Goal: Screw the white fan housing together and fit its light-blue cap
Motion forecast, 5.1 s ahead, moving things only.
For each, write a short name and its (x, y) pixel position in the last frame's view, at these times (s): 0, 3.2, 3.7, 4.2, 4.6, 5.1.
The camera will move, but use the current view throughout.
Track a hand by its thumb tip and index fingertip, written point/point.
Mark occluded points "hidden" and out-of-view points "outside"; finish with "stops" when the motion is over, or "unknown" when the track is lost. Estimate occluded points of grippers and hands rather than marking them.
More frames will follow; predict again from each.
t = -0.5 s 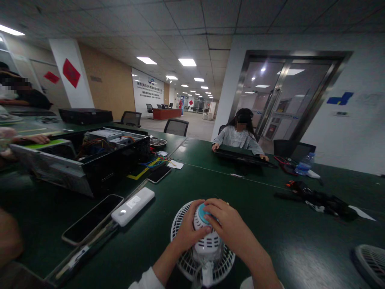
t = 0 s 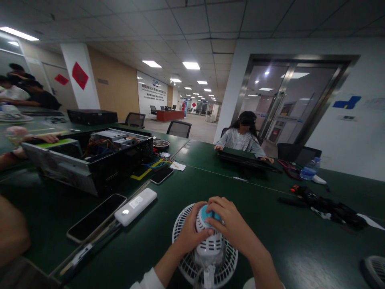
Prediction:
light-blue round cap: (208, 214) (212, 203) (212, 203) (212, 203) (211, 206) (210, 211)

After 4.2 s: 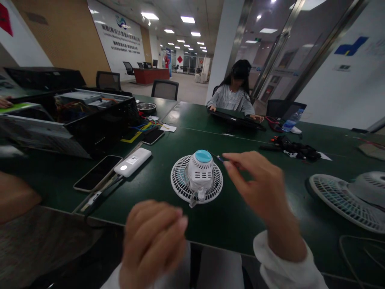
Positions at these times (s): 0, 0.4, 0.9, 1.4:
left hand: (178, 223)/(179, 211) (208, 171)/(198, 148) (206, 171)/(198, 152) (204, 171)/(196, 152)
right hand: (222, 165)/(220, 155) (201, 154)/(200, 150) (199, 156)/(200, 156) (205, 161)/(197, 156)

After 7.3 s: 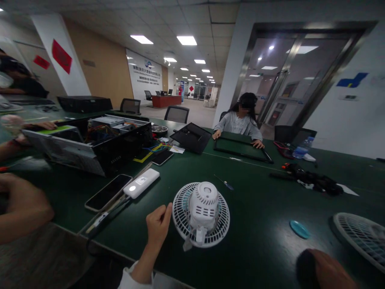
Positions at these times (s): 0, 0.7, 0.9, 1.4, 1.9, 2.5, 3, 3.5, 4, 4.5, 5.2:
small screwdriver: (226, 184) (226, 184) (226, 184) (226, 184) (226, 184) (226, 182) (239, 169) (214, 177) stops
left hand: (170, 205)/(163, 224) (167, 210)/(165, 227) (164, 212)/(165, 226) (169, 211)/(166, 228) (172, 212)/(167, 231) (175, 210)/(170, 226) (173, 207)/(169, 223) stops

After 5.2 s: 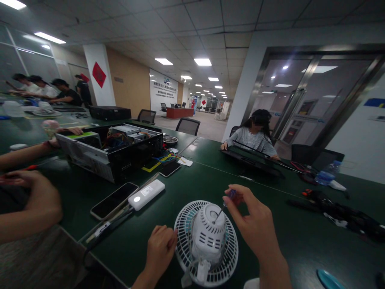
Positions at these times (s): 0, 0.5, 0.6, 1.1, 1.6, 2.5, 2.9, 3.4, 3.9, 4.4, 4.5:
small screwdriver: (225, 203) (224, 205) (225, 205) (224, 207) (224, 205) (222, 209) stops
right hand: (227, 197)/(227, 188) (231, 199)/(224, 187) (229, 198)/(224, 188) (228, 199)/(224, 191) (230, 199)/(222, 188) (226, 199)/(220, 188) (224, 199)/(219, 186) (223, 198)/(218, 186) (225, 201)/(218, 188) stops

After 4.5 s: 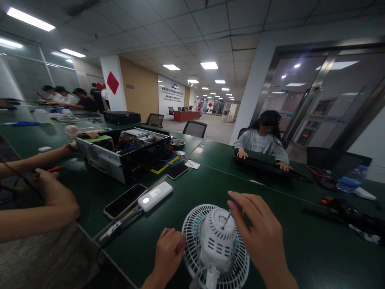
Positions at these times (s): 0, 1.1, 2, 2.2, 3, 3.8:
small screwdriver: (230, 214) (230, 212) (230, 212) (232, 214) (238, 206) (237, 203)
left hand: (182, 233)/(179, 251) (182, 232)/(178, 251) (183, 232)/(179, 251) (189, 240)/(185, 244) (228, 237)/(221, 202) (230, 232)/(222, 200)
right hand: (234, 205)/(228, 194) (236, 205)/(230, 192) (233, 206)/(226, 190) (232, 207)/(227, 193) (243, 200)/(241, 186) (241, 197)/(238, 183)

